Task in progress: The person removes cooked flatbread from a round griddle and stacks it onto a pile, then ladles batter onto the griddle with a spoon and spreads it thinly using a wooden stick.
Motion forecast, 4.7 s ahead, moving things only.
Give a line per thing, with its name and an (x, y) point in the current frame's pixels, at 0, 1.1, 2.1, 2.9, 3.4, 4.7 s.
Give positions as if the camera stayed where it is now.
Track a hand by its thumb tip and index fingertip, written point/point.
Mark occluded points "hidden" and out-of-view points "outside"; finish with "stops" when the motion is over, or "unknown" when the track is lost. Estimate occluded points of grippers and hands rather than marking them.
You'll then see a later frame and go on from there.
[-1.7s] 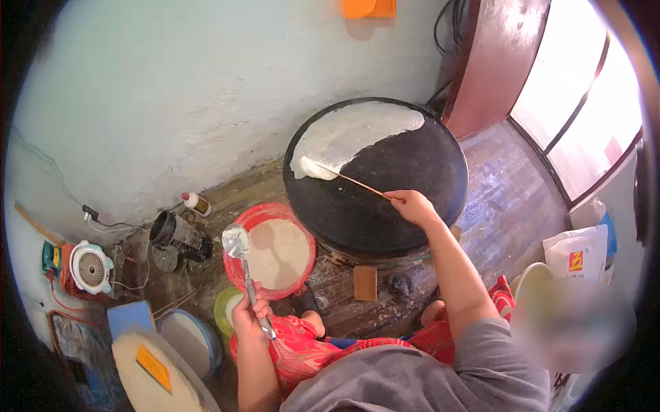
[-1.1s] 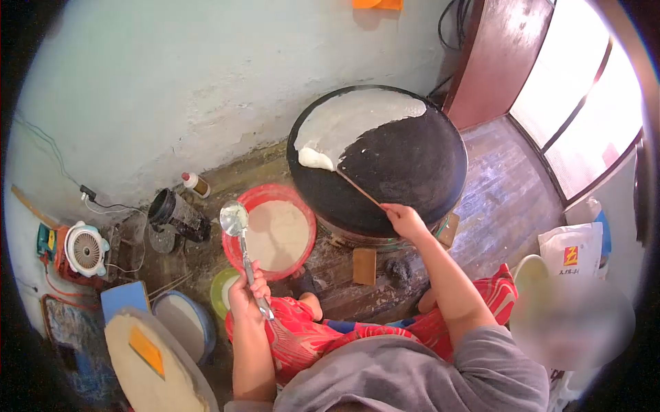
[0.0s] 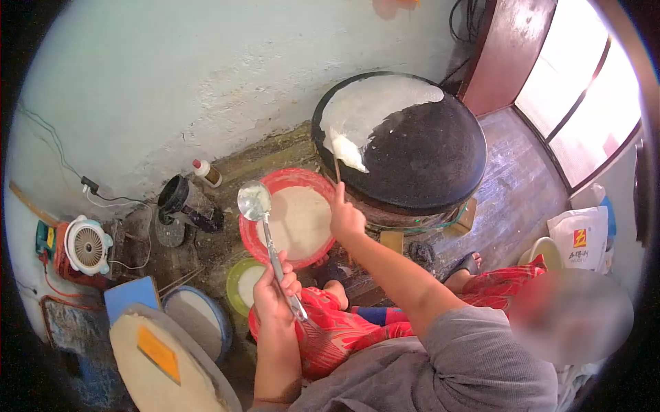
metal ladle: (271, 249) (275, 247) (293, 237) (314, 223) (315, 213) (323, 201)
wooden spreading stick: (338, 177) (366, 206) (444, 200) (477, 177) (482, 160) (462, 107)
left hand: (269, 263)/(283, 253) (269, 259)/(285, 250) (286, 247)/(303, 240) (306, 232)/(323, 225) (309, 224)/(323, 217) (317, 211)/(332, 205)
right hand: (341, 219)/(346, 189) (371, 254)/(377, 221) (448, 232)/(451, 216) (487, 206)/(485, 188) (493, 189)/(489, 170) (469, 117)/(464, 109)

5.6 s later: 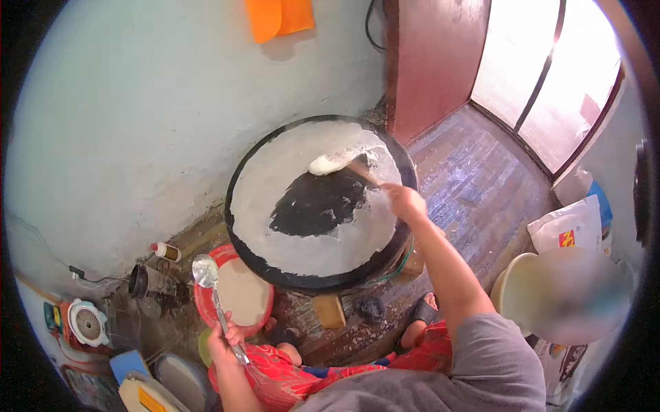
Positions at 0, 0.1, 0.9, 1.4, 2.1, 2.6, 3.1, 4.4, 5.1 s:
metal ladle: (219, 309) (218, 311) (212, 316) (212, 317) (212, 321) (211, 318) (215, 318) stops
wooden spreading stick: (375, 180) (398, 173) (343, 201) (321, 228) (337, 230) (337, 239) (379, 217) (358, 243) (355, 261)
right hand: (392, 195)/(387, 188) (412, 195)/(408, 187) (361, 212)/(358, 207) (338, 233)/(334, 230) (353, 255)/(348, 235) (356, 260)/(347, 242) (393, 245)/(388, 224) (371, 255)/(367, 246) (371, 284)/(364, 264)

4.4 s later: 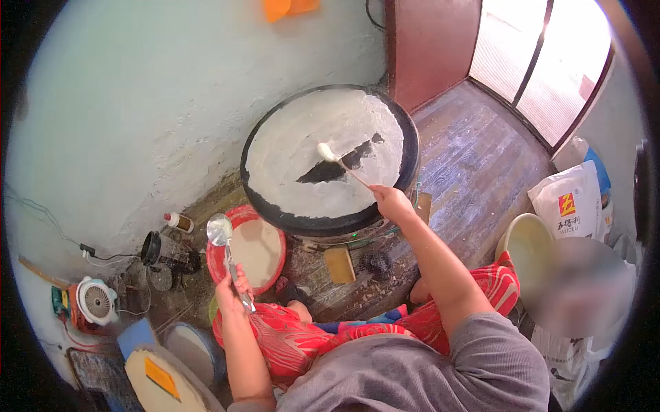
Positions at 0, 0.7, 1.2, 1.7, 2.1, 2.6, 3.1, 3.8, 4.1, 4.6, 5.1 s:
metal ladle: (230, 262) (229, 267) (228, 268) (230, 266) (232, 264) (241, 259) (280, 256) (307, 234) (283, 235) (199, 266) (239, 286)
wooden spreading stick: (365, 184) (363, 194) (349, 221) (389, 194) (414, 175) (392, 199) (368, 221) (344, 240) (348, 214) (319, 249) (346, 224)
left hand: (227, 271)/(238, 265) (224, 274)/(238, 269) (224, 275)/(238, 270) (229, 275)/(239, 269) (228, 273)/(240, 269) (234, 269)/(248, 265) (274, 270)/(286, 268) (313, 243)/(318, 249) (274, 250)/(293, 240) (192, 278)/(209, 272) (232, 297)/(239, 294)
right hand: (378, 194)/(374, 188) (379, 216)/(372, 196) (371, 242)/(363, 224) (404, 221)/(400, 204) (422, 193)/(421, 187) (405, 212)/(401, 205) (386, 239)/(380, 230) (355, 255)/(351, 245) (369, 241)/(366, 228) (351, 273)/(343, 260) (363, 262)/(363, 230)

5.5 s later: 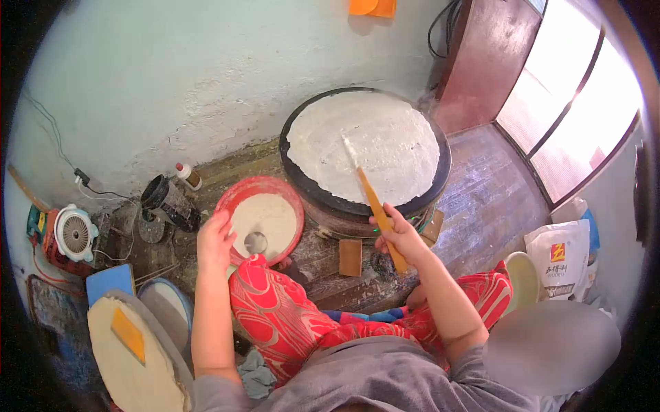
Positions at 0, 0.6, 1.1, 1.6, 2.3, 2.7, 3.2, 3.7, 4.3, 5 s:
wooden spreading stick: (373, 201) (376, 172) (393, 170) (347, 174) (343, 158) (331, 172) (381, 147) (378, 148) (381, 147) (346, 190)
left hand: (221, 215)/(225, 212) (300, 185)/(306, 183) (302, 183)/(310, 181) (309, 182)/(315, 179) (311, 182)/(318, 180) (309, 180)/(317, 178) (311, 181)/(316, 178) (309, 182)/(316, 180) (307, 181)/(315, 180) (283, 175)/(293, 174)
right hand: (384, 227)/(385, 204) (383, 185)/(382, 176) (397, 181)/(398, 174) (363, 195)/(360, 186) (353, 173)/(349, 165) (362, 181)/(354, 173) (394, 164)/(391, 157) (394, 165)/(388, 158) (399, 164)/(390, 156) (366, 217)/(361, 202)

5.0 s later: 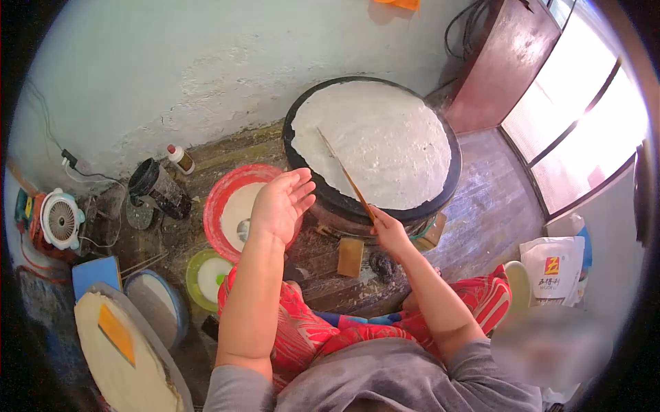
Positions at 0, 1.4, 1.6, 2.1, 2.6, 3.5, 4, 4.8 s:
wooden spreading stick: (356, 190) (443, 197) (436, 203) (415, 201) (376, 166) (290, 205) (288, 214) (288, 208)
right hand: (376, 220)/(372, 204) (444, 223)/(446, 214) (435, 230)/(437, 216) (424, 237)/(423, 222) (388, 178)/(381, 173) (310, 234)/(306, 229) (323, 270)/(323, 261) (346, 296)/(344, 292)

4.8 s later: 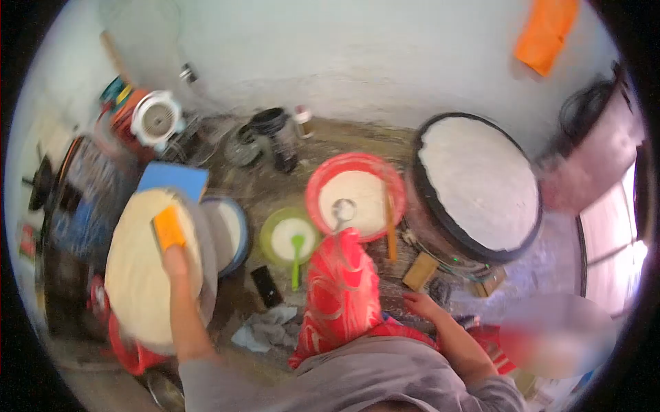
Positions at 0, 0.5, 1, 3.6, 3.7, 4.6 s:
orange plastic scraper: (168, 229) (340, 192) hidden hidden (434, 110) (550, 240)
left hand: (178, 247)/(179, 253) (298, 223)/(302, 213) unknown
right hand: (405, 301)/(404, 298) (416, 251)/(435, 217) (499, 269)/(509, 258) unknown

